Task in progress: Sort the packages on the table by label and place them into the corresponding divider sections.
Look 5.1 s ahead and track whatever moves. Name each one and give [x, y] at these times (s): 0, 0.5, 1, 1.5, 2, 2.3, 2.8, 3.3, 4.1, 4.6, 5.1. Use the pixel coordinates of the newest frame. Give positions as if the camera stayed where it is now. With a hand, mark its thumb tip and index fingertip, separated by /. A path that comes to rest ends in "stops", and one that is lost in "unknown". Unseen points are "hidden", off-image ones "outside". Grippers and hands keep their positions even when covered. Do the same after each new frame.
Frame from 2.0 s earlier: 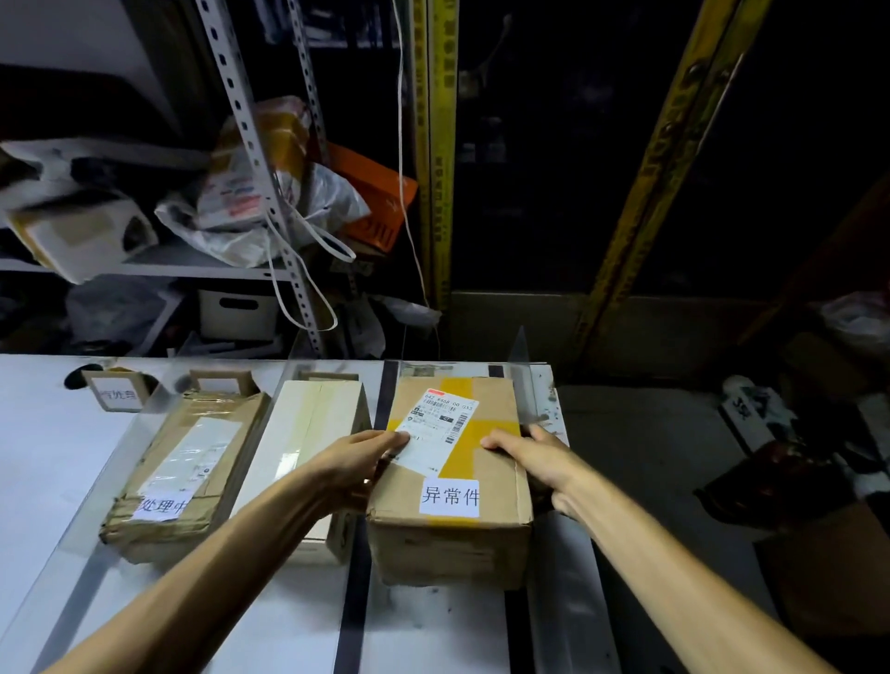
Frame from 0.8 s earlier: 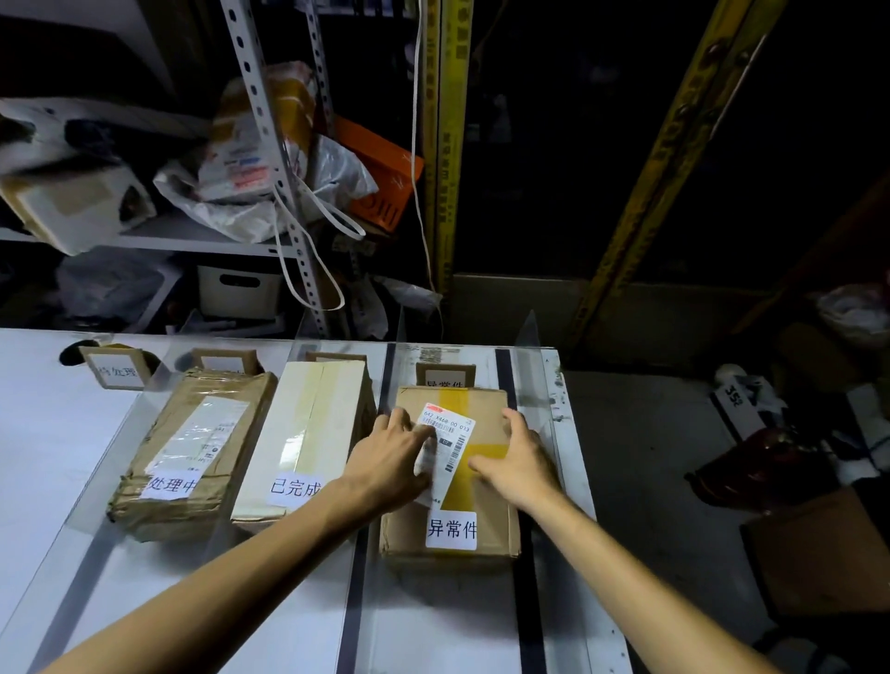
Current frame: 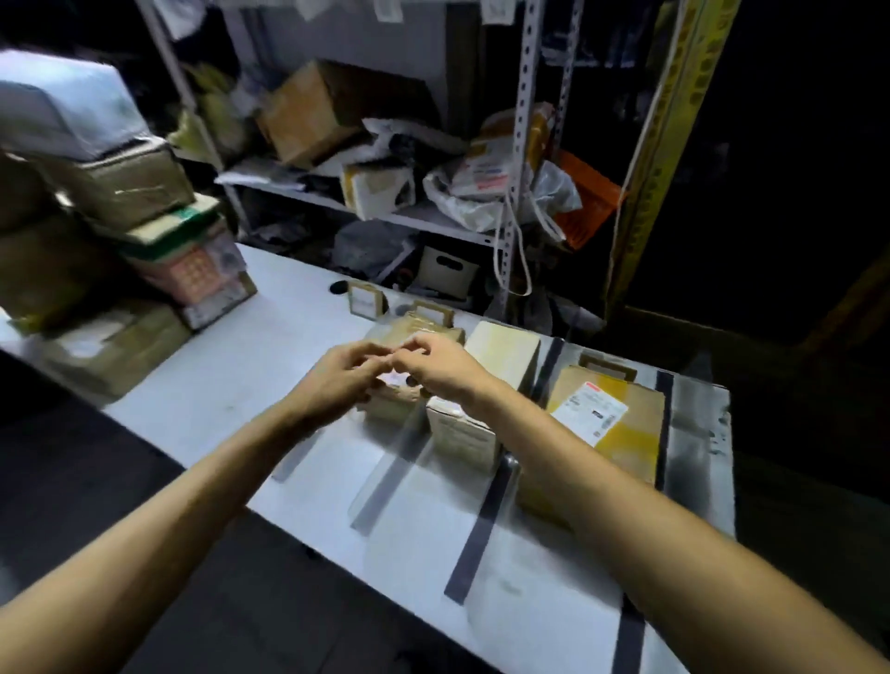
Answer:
small brown box with orange printed tape: hidden outside outside outside outside outside outside [2, 237] [176, 338] [240, 313] [280, 327]
left hand: [391, 359]/[403, 359] [87, 346]/[122, 342] outside outside outside outside outside outside [158, 314]/[206, 317] [218, 298]/[247, 307] [259, 308]/[283, 301]
right hand: [388, 359]/[390, 361] [113, 339]/[118, 351] outside outside outside outside outside [5, 231]/[12, 239] [159, 305]/[209, 315] [247, 305]/[284, 308] [280, 336]/[318, 338]

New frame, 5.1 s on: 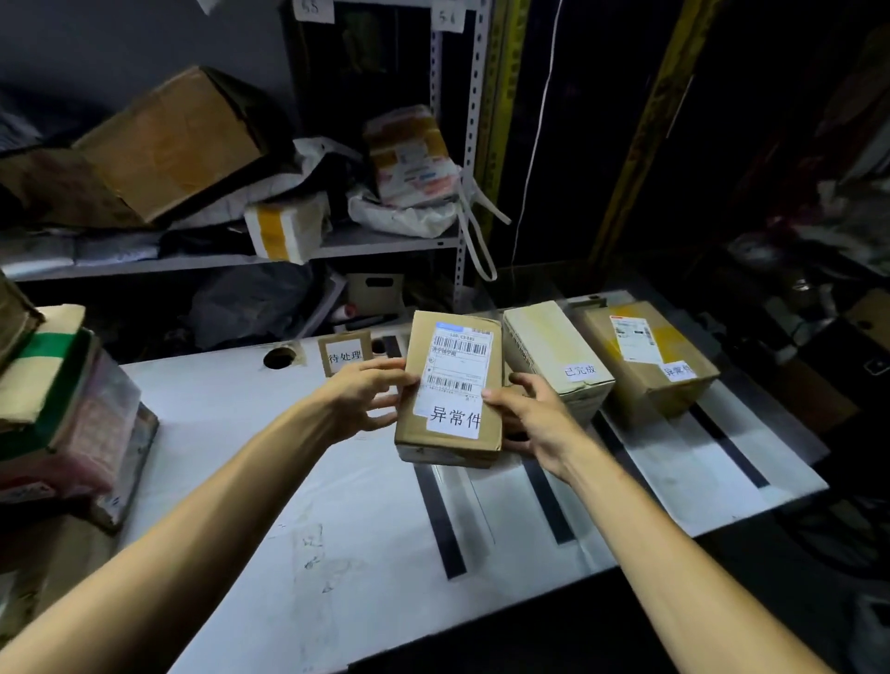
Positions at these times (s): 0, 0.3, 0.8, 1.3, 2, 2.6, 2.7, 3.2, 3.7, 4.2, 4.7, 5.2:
small brown box with orange printed tape: [452, 388] [476, 382] [578, 362] [648, 326] [632, 316] [630, 321] [632, 321] stops
flat brown box with white and red label: [49, 570] [49, 570] [49, 570] [49, 570] [49, 570] [49, 570] [49, 570] [49, 570] [49, 570] [49, 570] [49, 570] [13, 630]
left hand: [418, 381]/[416, 364] [458, 382]/[446, 359] [583, 359]/[567, 342] [653, 314]/[630, 308] [654, 299]/[628, 297] [656, 303]/[629, 301] [656, 302]/[628, 299] [666, 289]/[676, 286] [529, 375]/[532, 367] [205, 621]/[214, 593] outside outside
right hand: [481, 391]/[497, 375] [510, 384]/[518, 368] [620, 360]/[619, 352] [686, 313]/[689, 312] [669, 296]/[665, 294] [689, 297]/[680, 295] [696, 295]/[691, 293] [700, 277]/[695, 286] [538, 349]/[527, 366] [259, 539]/[268, 553] [20, 567]/[36, 582] [1, 619]/[79, 559]

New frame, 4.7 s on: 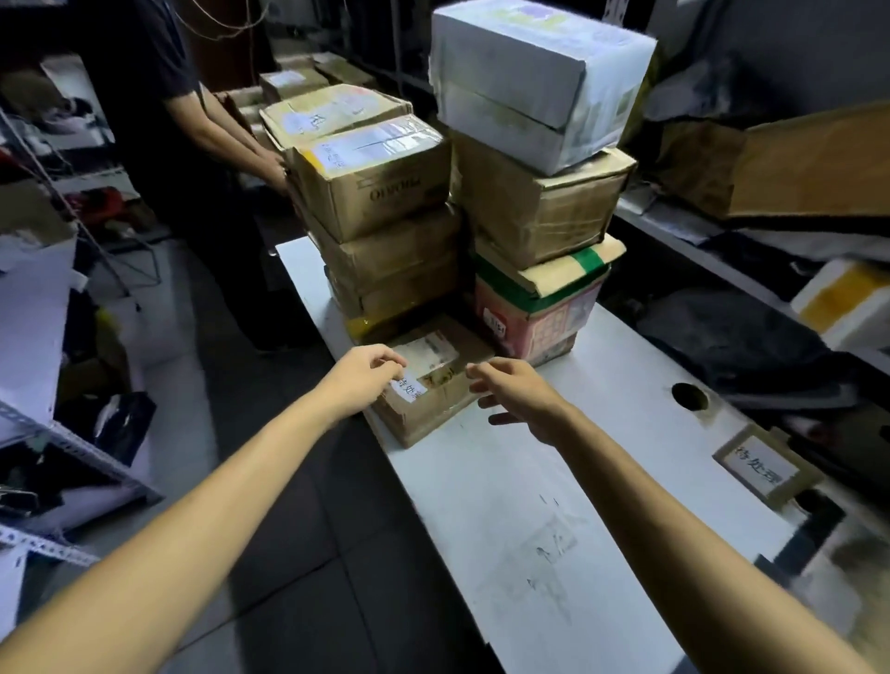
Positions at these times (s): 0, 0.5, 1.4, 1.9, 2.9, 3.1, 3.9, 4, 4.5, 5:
flat brown box with white and red label: [431, 375] [428, 370] [471, 430] [573, 494] [712, 508] stops
left hand: [397, 363]/[409, 367] [414, 361]/[416, 340] [463, 425]/[445, 400] [565, 483]/[550, 448] [700, 489]/[684, 462] [699, 477]/[682, 460] [717, 448]/[718, 454] [718, 448]/[717, 457] [515, 381]/[529, 382] [362, 327]/[373, 322]
right hand: [472, 364]/[466, 376] [439, 370]/[475, 379] [495, 429]/[520, 441] [617, 503]/[632, 515] [750, 533]/[756, 536] [751, 531]/[765, 541] [757, 489]/[738, 491] [730, 453]/[713, 458] [532, 388]/[526, 396] [392, 336]/[390, 345]

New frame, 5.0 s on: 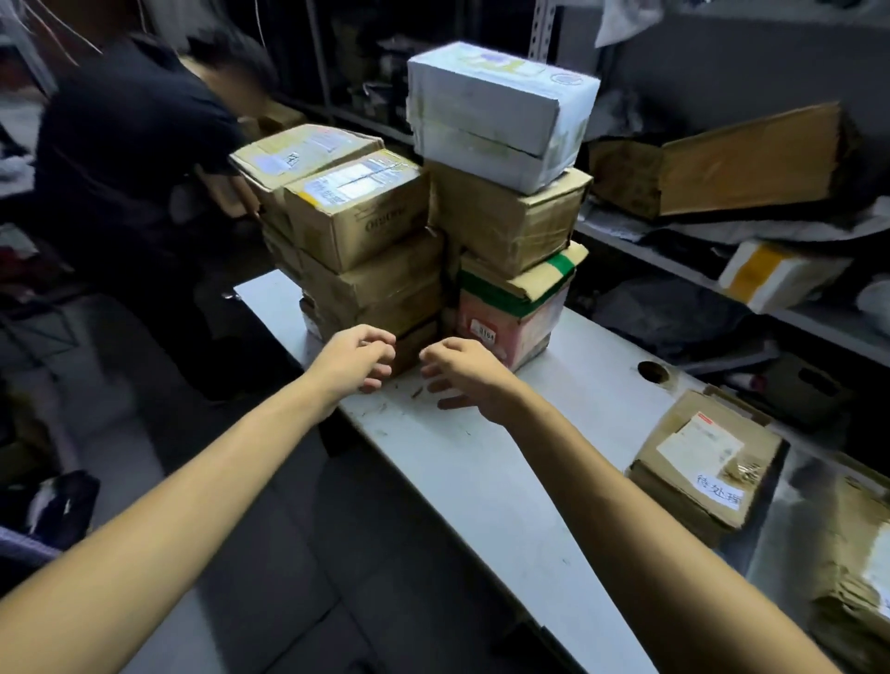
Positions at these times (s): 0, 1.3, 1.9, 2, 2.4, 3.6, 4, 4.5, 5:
brown MIDRIO box with yellow tape ends: [357, 206] [365, 218] [479, 319] [516, 359] [714, 516] outside [759, 418] [740, 418] [732, 423]
left hand: [388, 349]/[397, 343] [307, 195]/[326, 213] [439, 322]/[448, 309] [479, 364]/[482, 338] [666, 512]/[684, 473] [866, 525]/[878, 493] [730, 409]/[742, 390] [710, 404]/[715, 391] [707, 391]/[712, 395]
right hand: [422, 352]/[419, 361] [362, 216]/[394, 233] [492, 344]/[509, 325] [533, 385]/[551, 364] [744, 564]/[770, 541] outside [785, 440]/[802, 433] [764, 435]/[784, 434] [817, 448]/[802, 445]

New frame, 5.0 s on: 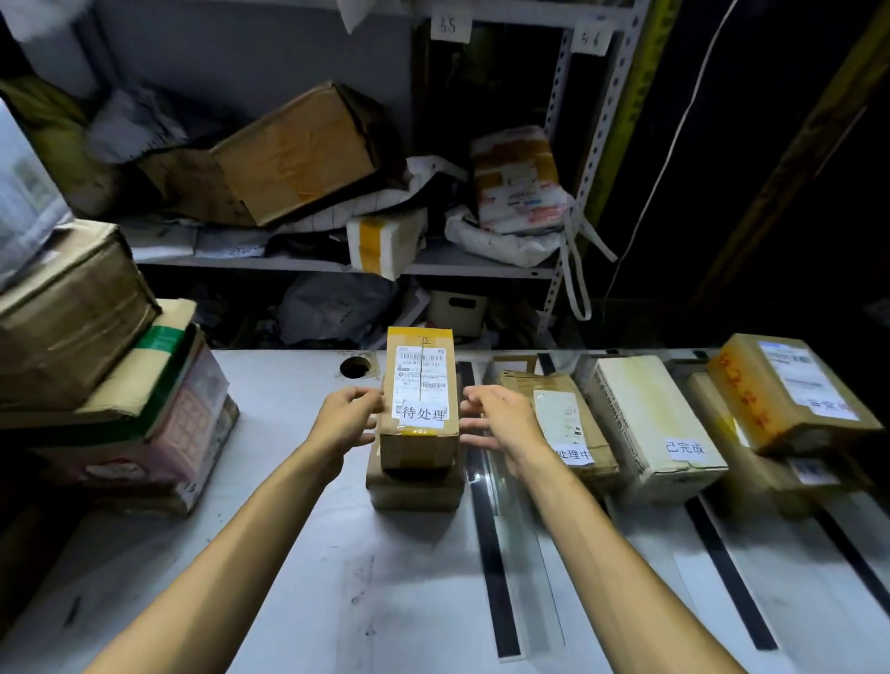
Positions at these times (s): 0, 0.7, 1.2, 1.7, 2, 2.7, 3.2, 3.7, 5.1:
white box with toast picture: [25, 195] [25, 195] [25, 195] [25, 195] [25, 195] outside outside [238, 272] [631, 397]
left hand: [378, 398]/[386, 396] [282, 574]/[308, 563] outside outside outside outside outside [25, 217]/[30, 197] [598, 409]/[594, 407]
right hand: [470, 393]/[462, 395] [337, 553]/[309, 558] [106, 576]/[99, 585] outside [3, 275]/outside outside outside [255, 323]/[330, 330] [739, 498]/[774, 444]

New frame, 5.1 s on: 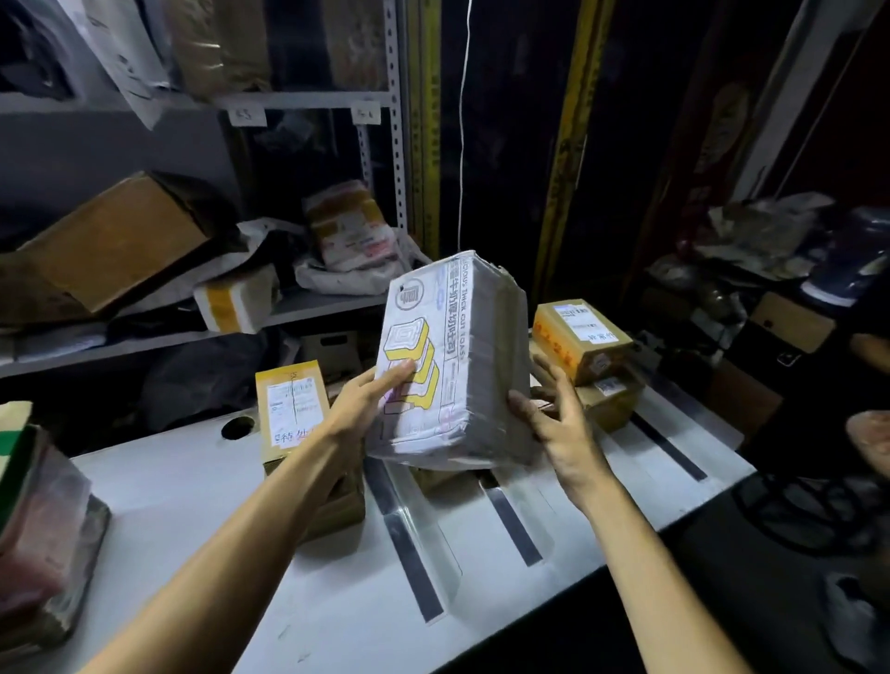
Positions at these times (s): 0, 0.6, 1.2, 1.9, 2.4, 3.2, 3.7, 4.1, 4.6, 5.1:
white box with toast picture: [452, 361] [451, 353] [489, 365] [571, 392] [718, 415] [710, 417] [722, 417] [703, 437] [703, 438] [711, 444]
left hand: [414, 369]/[421, 373] [396, 339]/[418, 343] [465, 370]/[455, 344] [546, 382]/[529, 350] [683, 400]/[641, 373] [679, 397]/[651, 389] [690, 415]/[653, 405] [670, 450]/[634, 427] [664, 452]/[633, 432] [653, 401]/[646, 399]
right hand: [505, 394]/[526, 357] [490, 373]/[501, 351] [522, 371]/[531, 347] [584, 393]/[590, 376] [722, 407]/[717, 394] [704, 401]/[696, 406] [707, 411]/[696, 408] [693, 442]/[674, 432] [688, 441]/[674, 427] [680, 385]/[665, 388]

